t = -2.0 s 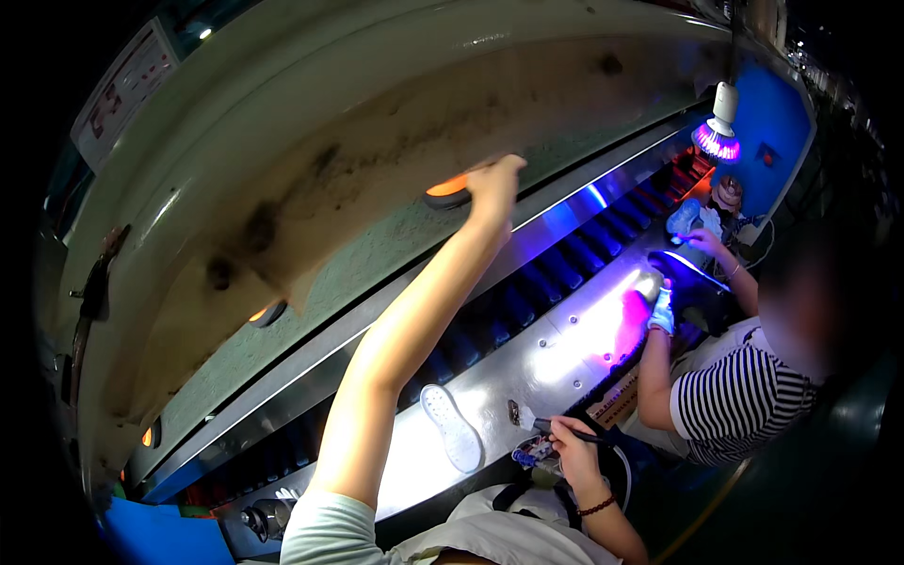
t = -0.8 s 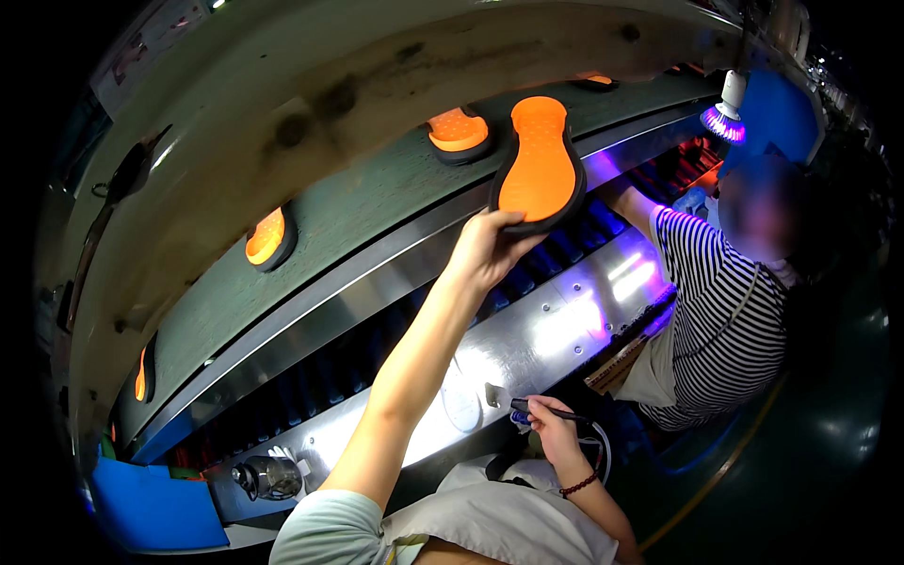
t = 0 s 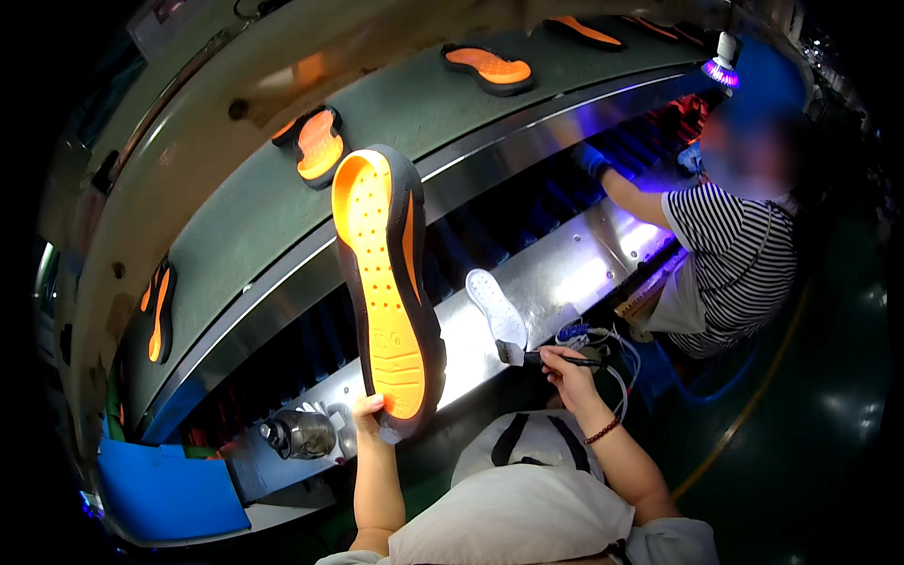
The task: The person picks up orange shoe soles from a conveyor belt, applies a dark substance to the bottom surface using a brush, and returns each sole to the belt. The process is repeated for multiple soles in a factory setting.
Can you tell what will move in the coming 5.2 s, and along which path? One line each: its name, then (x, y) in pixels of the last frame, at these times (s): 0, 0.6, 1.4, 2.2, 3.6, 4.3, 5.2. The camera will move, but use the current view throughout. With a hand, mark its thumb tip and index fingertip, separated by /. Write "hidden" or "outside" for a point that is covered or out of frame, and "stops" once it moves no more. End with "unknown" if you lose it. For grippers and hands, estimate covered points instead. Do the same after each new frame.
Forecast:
orange shoe sole with black rim: (387, 290) (448, 266) (479, 80) (422, 144) (472, 330) (469, 332) (416, 298)
orange shoe sole with black rim: (489, 68) (489, 68) (467, 48) (472, 40) hidden hidden hidden
black-handled brush with feed tube: (542, 359) (537, 374) (587, 342) (582, 329) (491, 328) (536, 352) (565, 368)
left hand: (379, 404)/(398, 361) (403, 354)/(422, 315) (466, 92)/(482, 91) (388, 203)/(420, 185) (406, 317)/(452, 285) (392, 314)/(451, 270) (324, 309)/(387, 235)
right hand: (546, 354)/(541, 352) (540, 369)/(536, 365) (590, 337)/(586, 333) (588, 327)/(584, 323) (486, 327)/(479, 316) (521, 361)/(509, 349) (558, 380)/(547, 367)

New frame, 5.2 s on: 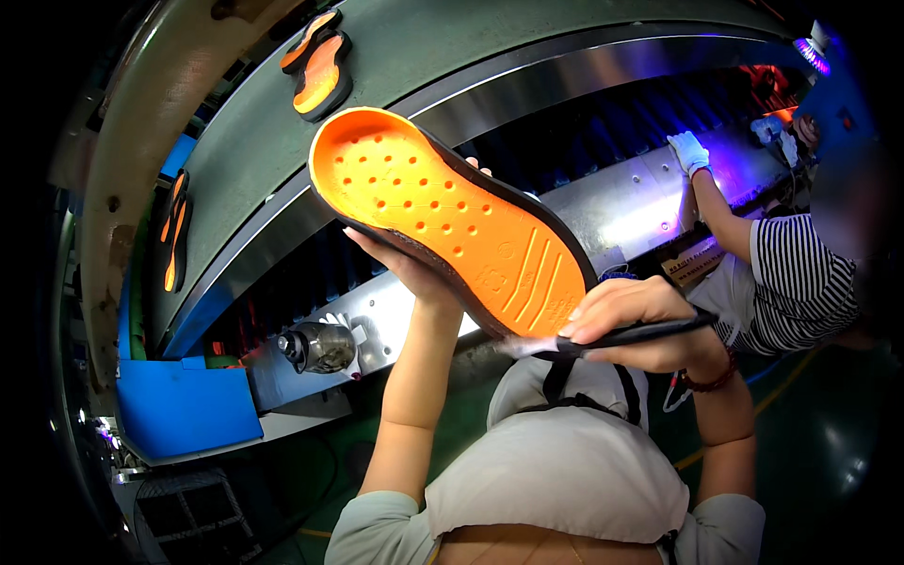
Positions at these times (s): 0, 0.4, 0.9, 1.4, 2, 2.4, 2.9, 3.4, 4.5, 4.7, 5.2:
orange shoe sole with black rim: (452, 226) (447, 213) (491, 176) (498, 176) (501, 155) (512, 154) (585, 235) (565, 283) (544, 267) (539, 254) (542, 263)
black-handled brush with feed tube: (605, 338) (619, 307) (580, 291) (586, 290) (562, 328) (580, 292) (625, 318) (635, 305) (583, 206) (550, 252) (580, 211)
left hand: (347, 232)/(425, 153) (341, 213)/(419, 140) (418, 251)/(500, 206) (430, 263)/(488, 221) (432, 237)/(472, 199) (428, 224)/(470, 192) (506, 230)/(547, 226) (505, 264)/(529, 264) (475, 232)/(541, 221) (469, 227)/(532, 211) (469, 228)/(536, 203)
right hand: (594, 348)/(586, 333) (619, 327)/(607, 306) (584, 301)/(577, 281) (584, 297)/(576, 279) (559, 333)/(552, 313) (572, 321)/(563, 302) (609, 340)/(593, 326) (630, 322)/(615, 316) (570, 209)/(567, 199) (542, 250)/(539, 239) (562, 219)/(554, 205)

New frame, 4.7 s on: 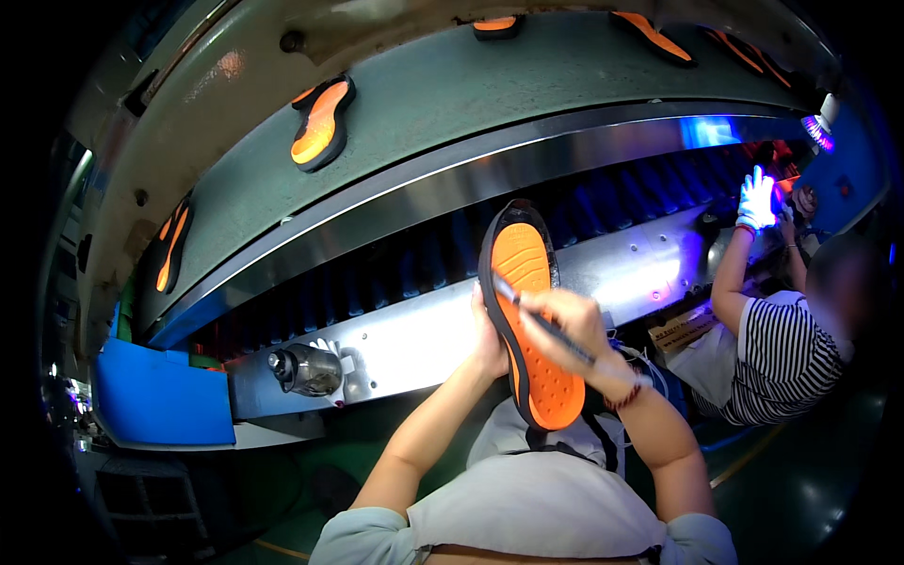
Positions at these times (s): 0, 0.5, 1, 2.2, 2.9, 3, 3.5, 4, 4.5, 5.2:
orange shoe sole with black rim: (531, 318) (533, 328) (505, 292) (524, 239) (556, 303) (559, 319) (546, 336) (518, 336) (508, 331) (529, 310)
black-handled brush with feed tube: (542, 319) (575, 288) (590, 360) (589, 352) (598, 364) (605, 371) (616, 349) (635, 360) (628, 323) (561, 331)
left hand: (469, 285)/(529, 277) (471, 288)/(535, 272) (428, 272)/(504, 245) (449, 301)/(510, 268) (486, 314)/(531, 311) (494, 317)/(535, 318) (474, 320)/(504, 329) (424, 332)/(461, 333) (419, 331)/(453, 331) (475, 320)/(513, 311)
right hand: (535, 316)/(534, 306) (558, 294)/(552, 281) (577, 376)/(567, 364) (592, 369)/(586, 349) (598, 382)/(582, 369) (602, 393)/(586, 383) (618, 379)/(604, 370) (628, 372)/(616, 364) (627, 341)/(617, 331) (564, 337)/(551, 329)

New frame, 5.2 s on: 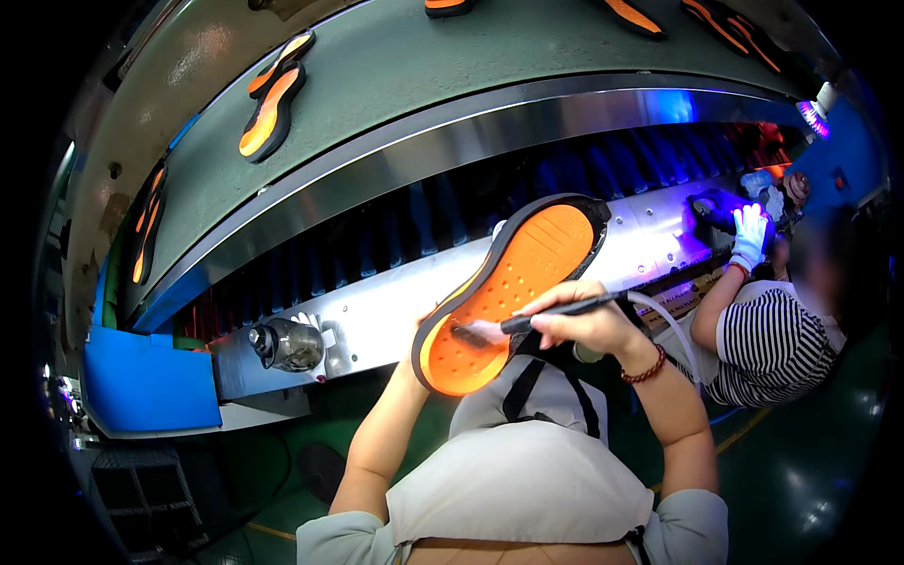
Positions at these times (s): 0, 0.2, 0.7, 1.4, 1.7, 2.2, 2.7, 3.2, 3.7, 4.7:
orange shoe sole with black rim: (506, 292) (496, 295) (477, 297) (470, 303) (410, 89) (406, 51) (395, 66) stops
orange shoe sole with black rim: (631, 16) (631, 16) (631, 16) (631, 16) (631, 16) (631, 16) (631, 16) (658, 27) (648, 42) (461, 294)
black-handled brush with feed tube: (537, 319) (559, 285) (510, 333) (623, 294) (629, 324) (595, 345) (569, 349) (611, 339) (602, 315) (607, 333)
left hand: (445, 303)/(490, 293) (447, 304)/(491, 293) (426, 307)/(472, 295) (408, 300)/(459, 293) (355, 128)/(407, 95) (439, 86)/(363, 64) (508, 68)/(475, 12) (659, 66)/(647, 31) (581, 63)/(563, 58) (415, 325)/(456, 297)
right hand: (540, 326)/(526, 316) (564, 283)/(556, 278) (508, 334)/(507, 320) (631, 299)/(628, 290) (637, 323)/(633, 314) (603, 344)/(601, 335) (578, 351)/(575, 339) (604, 345)/(604, 324) (597, 327)/(595, 309) (605, 336)/(608, 324)

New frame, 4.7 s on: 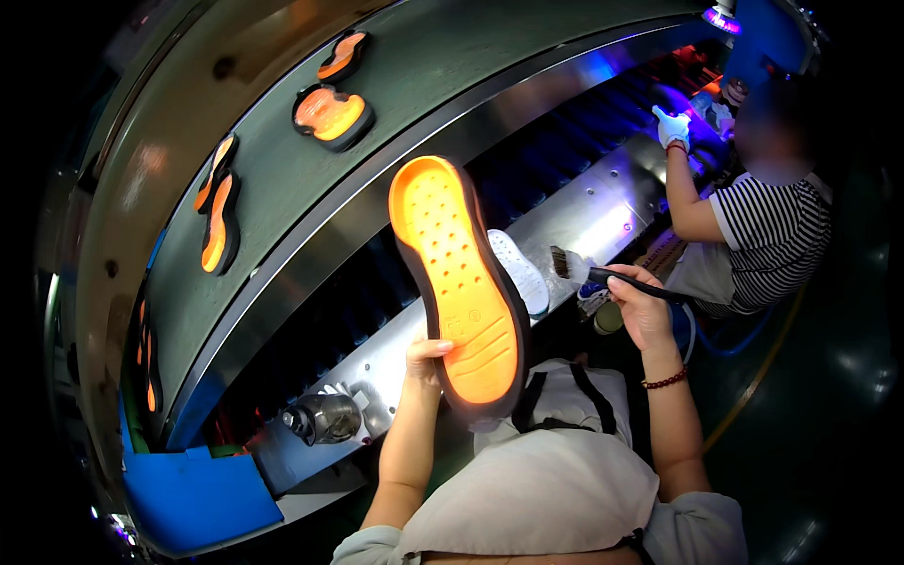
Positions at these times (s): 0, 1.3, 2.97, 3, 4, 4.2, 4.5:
orange shoe sole with black rim: (459, 285) (470, 332) (515, 297) (510, 294) (476, 256) (474, 257) (468, 248)
black-handled brush with feed tube: (614, 278) (568, 365) (546, 279) (557, 298) (584, 297) (579, 296) (594, 295)
left hand: (431, 340)/(461, 301) (393, 331)/(431, 288) (435, 297)/(477, 262) (430, 297)/(471, 259) (390, 289)/(421, 232) (375, 294)/(405, 233) (360, 293)/(397, 227)
right hand: (613, 282)/(612, 270) (554, 372)/(545, 364) (537, 291)/(526, 283) (540, 289)/(527, 281) (579, 297)/(569, 287) (582, 308)/(572, 298) (593, 306)/(579, 292)

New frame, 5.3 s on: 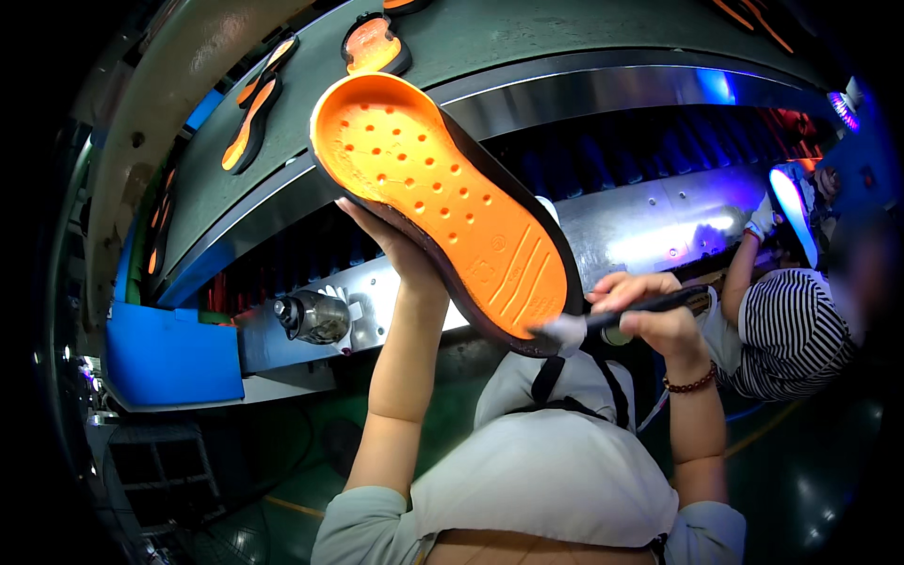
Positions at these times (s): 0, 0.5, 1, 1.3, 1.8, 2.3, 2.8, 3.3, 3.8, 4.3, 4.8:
orange shoe sole with black rim: (446, 212) (494, 165) (487, 152) (485, 146) (528, 185) (555, 273) (527, 248) (517, 240) (548, 255) (522, 250) (523, 237)
black-handled brush with feed tube: (614, 316) (566, 321) (585, 285) (562, 314) (572, 337) (608, 335) (607, 264) (585, 248) (574, 186) (579, 244) (572, 241)
left hand: (337, 207)/(393, 148) (414, 253)/(466, 210) (415, 222)/(458, 184) (401, 211)/(438, 181) (442, 198)/(491, 185) (494, 249)/(526, 254) (445, 240)/(486, 237) (451, 209)/(526, 201) (479, 228)/(545, 212) (444, 234)/(518, 210) (434, 224)/(509, 195)
right hand: (614, 337)/(605, 316) (570, 335)/(570, 318) (572, 322)/(569, 299) (559, 332)/(555, 314) (568, 360)/(552, 347) (602, 348)/(586, 343) (609, 288)/(595, 272) (588, 256)/(580, 237) (559, 186)/(557, 176) (576, 252)/(566, 239) (564, 258)/(556, 241)

